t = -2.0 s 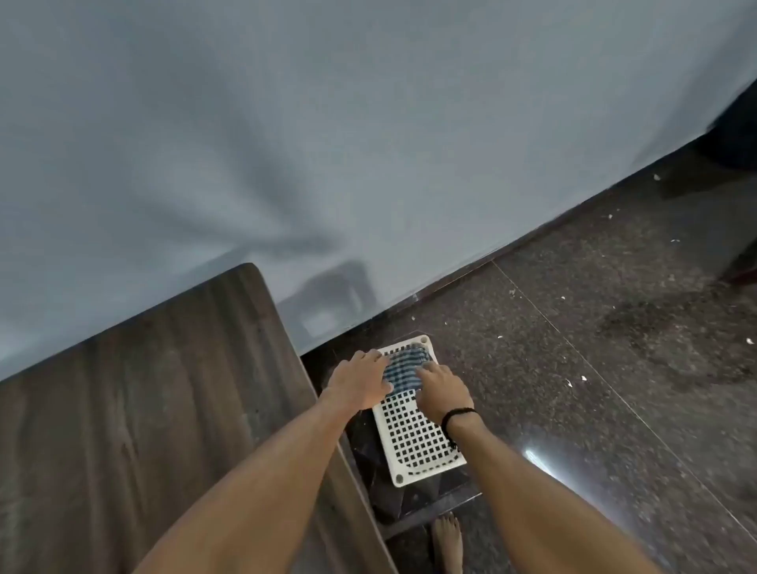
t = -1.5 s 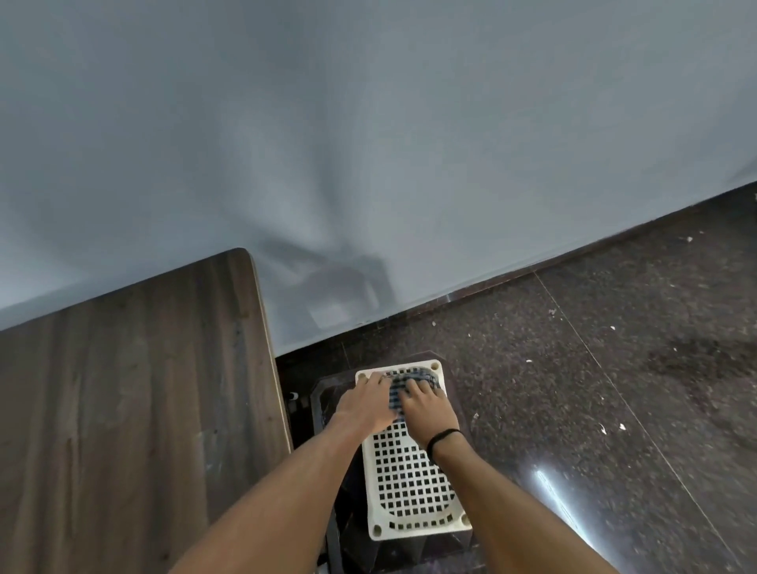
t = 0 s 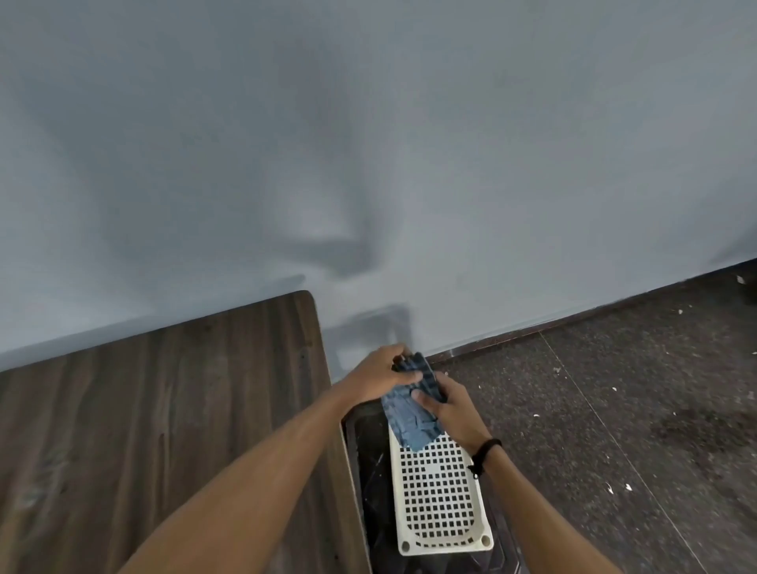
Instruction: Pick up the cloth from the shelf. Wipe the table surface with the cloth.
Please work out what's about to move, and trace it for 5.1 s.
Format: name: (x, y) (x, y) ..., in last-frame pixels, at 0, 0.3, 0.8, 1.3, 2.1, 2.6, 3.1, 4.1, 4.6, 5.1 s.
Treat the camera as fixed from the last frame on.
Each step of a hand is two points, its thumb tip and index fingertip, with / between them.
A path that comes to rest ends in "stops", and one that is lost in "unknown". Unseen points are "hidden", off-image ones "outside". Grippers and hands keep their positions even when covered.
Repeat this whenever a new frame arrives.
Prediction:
blue checkered cloth: (412, 405) (364, 348) (288, 375) (292, 344) (277, 307) (290, 307) (282, 322) (289, 347) (284, 376) (306, 392)
left hand: (421, 374)/(413, 366) (294, 339)/(280, 318) (212, 422)/(200, 372) (205, 443)/(210, 366) stops
right hand: (414, 395)/(415, 386) (366, 350)/(370, 336) (259, 393)/(282, 363) (277, 356)/(286, 331) (261, 318)/(267, 295) (275, 319)/(284, 297) (272, 333)/(278, 309) (277, 358)/(286, 331) (273, 384)/(282, 355) (289, 399)/(303, 369)

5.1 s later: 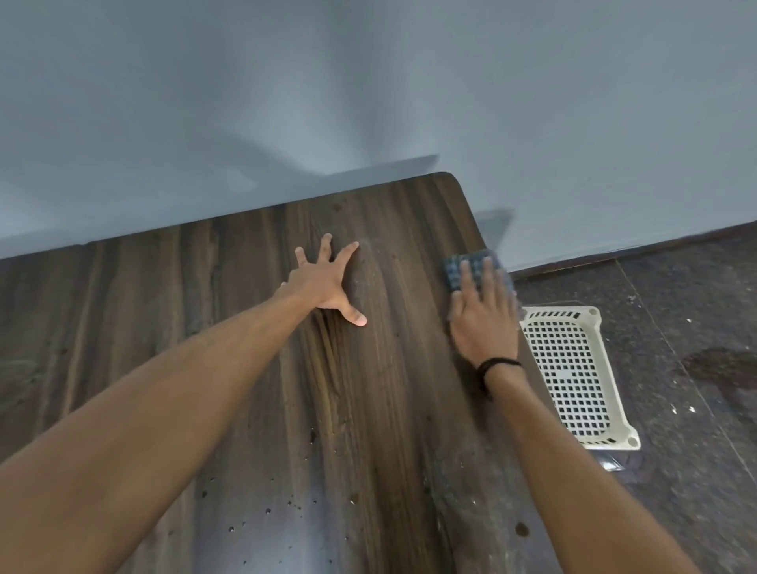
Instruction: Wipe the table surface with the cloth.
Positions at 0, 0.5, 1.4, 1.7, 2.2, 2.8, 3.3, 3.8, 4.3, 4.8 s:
blue checkered cloth: (479, 282) (486, 304) (493, 368) (528, 385) (539, 394) (518, 449) (513, 487) (572, 536) outside outside
left hand: (360, 327)/(352, 244) (387, 366)/(378, 275) (388, 366)/(382, 274) (385, 368)/(377, 274) (413, 409)/(402, 305) (421, 445)/(401, 336) (425, 447)/(403, 340) (427, 479)/(391, 369) (427, 506)/(394, 387) (427, 507)/(393, 389)
right hand: (455, 290)/(467, 259) (466, 315)/(472, 283) (479, 387)/(480, 348) (501, 396)/(514, 358) (504, 408)/(520, 370) (494, 466)/(504, 421) (497, 510)/(497, 460) (533, 545)/(543, 494) outside/(586, 565) outside/(581, 572)

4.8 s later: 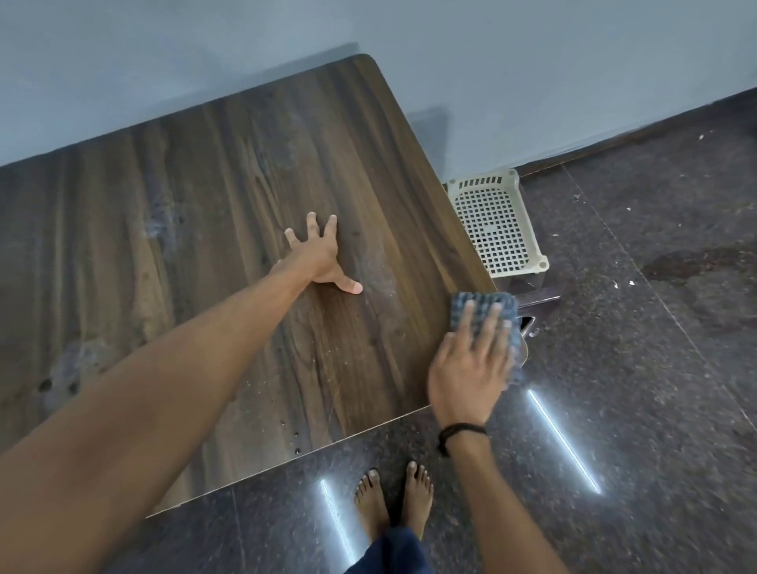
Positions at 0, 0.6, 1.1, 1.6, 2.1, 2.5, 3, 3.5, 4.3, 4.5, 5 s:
blue checkered cloth: (486, 329) (413, 305) (417, 254) (396, 208) (369, 179) (383, 153) (348, 133) (318, 121) (348, 72) (342, 73) (331, 85)
left hand: (360, 296)/(327, 220) (323, 266)/(295, 193) (290, 249)/(267, 179) (291, 251)/(265, 181) (290, 249)/(265, 178) (292, 194)/(256, 137) (274, 178)/(250, 121) stops
right hand: (452, 342)/(473, 312) (392, 318)/(400, 284) (389, 261)/(403, 233) (366, 212)/(381, 185) (356, 187)/(363, 160) (354, 160)/(365, 133) (336, 139)/(342, 112) (307, 128)/(305, 103) (324, 74)/(335, 51) (316, 76)/(325, 54) (305, 90)/(310, 68)

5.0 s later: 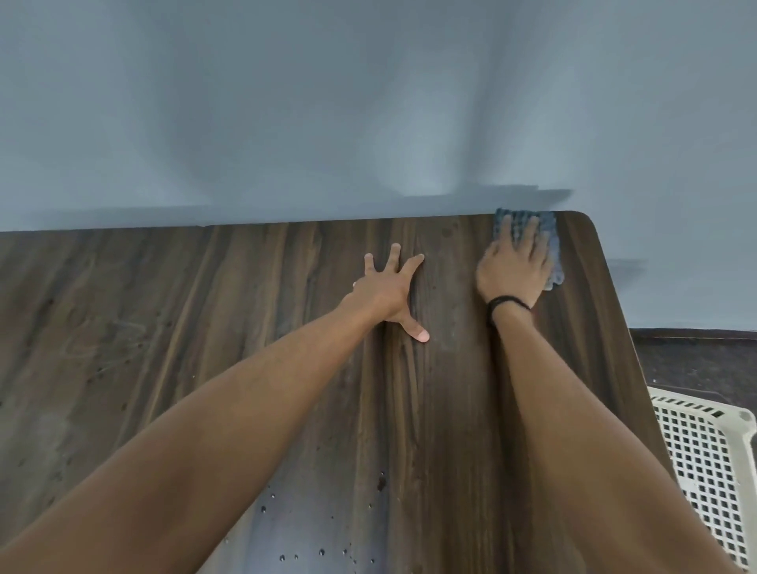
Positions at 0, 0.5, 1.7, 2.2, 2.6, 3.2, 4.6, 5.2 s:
blue checkered cloth: (528, 245) (509, 242) (522, 253) (509, 245) (538, 245) (484, 229) (519, 352) (479, 413)
left hand: (423, 341)/(418, 255) (401, 330)/(396, 248) (400, 328)/(397, 246) (400, 328)/(398, 246) (400, 328)/(397, 246) (402, 329)/(399, 245) (403, 331)/(398, 251) (382, 405)/(394, 307)
right hand: (492, 242)/(506, 215) (481, 243)/(492, 214) (496, 251)/(510, 223) (484, 249)/(496, 219) (502, 240)/(521, 213) (466, 233)/(477, 204) (486, 352)/(503, 320) (455, 422)/(471, 383)

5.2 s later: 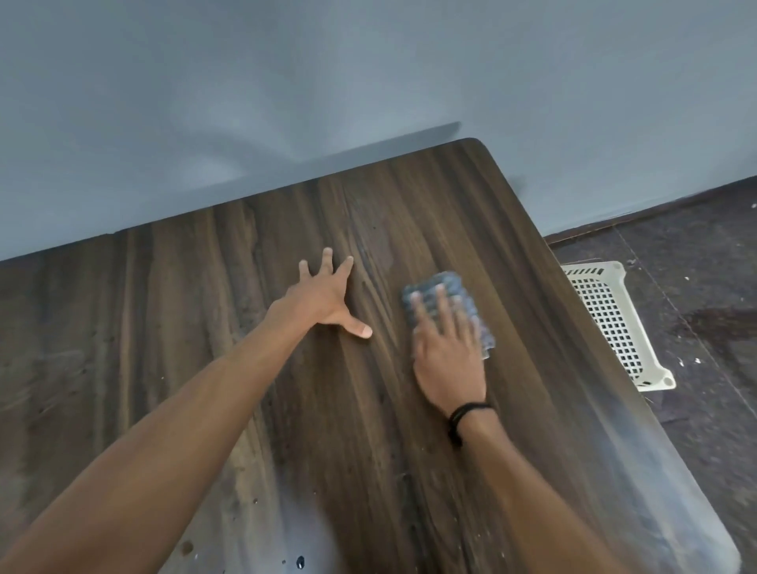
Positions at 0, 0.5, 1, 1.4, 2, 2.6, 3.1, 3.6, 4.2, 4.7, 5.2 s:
blue checkered cloth: (446, 312) (477, 375) (494, 454) (568, 506) (555, 571) (513, 560) (499, 484) (468, 373) (403, 302) (375, 256) (370, 215)
left hand: (364, 337)/(348, 254) (379, 383)/(359, 288) (391, 389)/(363, 299) (396, 413)/(364, 315) (399, 414)/(369, 314) (403, 416)/(371, 317) (385, 397)/(358, 301) (356, 372)/(336, 285) (340, 357)/(325, 266) (316, 308)/(300, 231) (316, 311)/(287, 230)
right hand: (430, 327)/(433, 292) (462, 393)/(460, 353) (473, 477)/(466, 430) (535, 515)/(544, 467) outside/(525, 537) outside/(491, 527) (463, 494)/(479, 449) (434, 383)/(448, 345) (384, 314)/(384, 280) (358, 272)/(355, 244) (358, 233)/(345, 211)

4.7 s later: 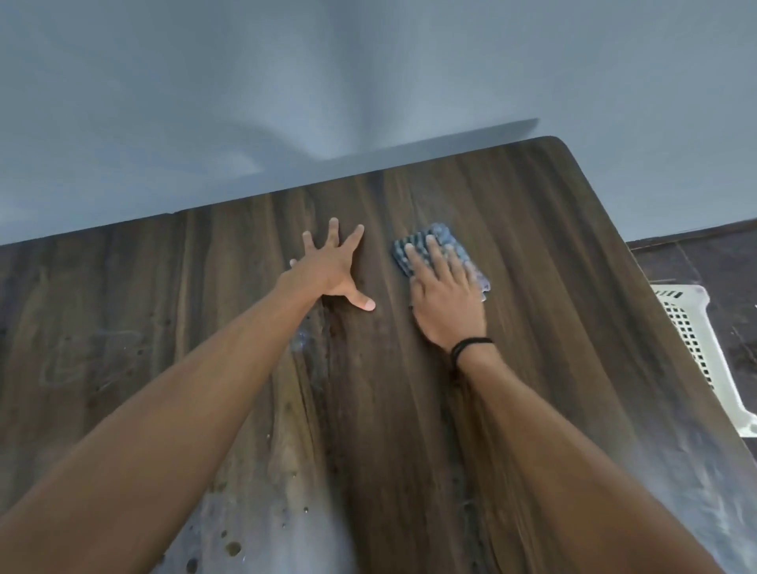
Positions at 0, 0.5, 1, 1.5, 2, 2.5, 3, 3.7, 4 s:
blue checkered cloth: (439, 259) (437, 214) (426, 179) (410, 181) (389, 183) (382, 181) (346, 210) (361, 222) (362, 181)
left hand: (371, 309)/(359, 226) (372, 313)/(345, 224) (371, 310)/(339, 222) (339, 305)/(306, 224) (339, 306)/(306, 225) (311, 314)/(287, 229) (309, 315)/(286, 231) (300, 314)/(268, 231) (299, 316)/(269, 234)
right hand: (420, 275)/(417, 244) (423, 233)/(409, 208) (410, 194)/(399, 171) (392, 197)/(380, 177) (371, 202)/(360, 177) (369, 196)/(357, 172) (345, 219)/(328, 202) (354, 237)/(336, 216) (347, 193)/(334, 171)

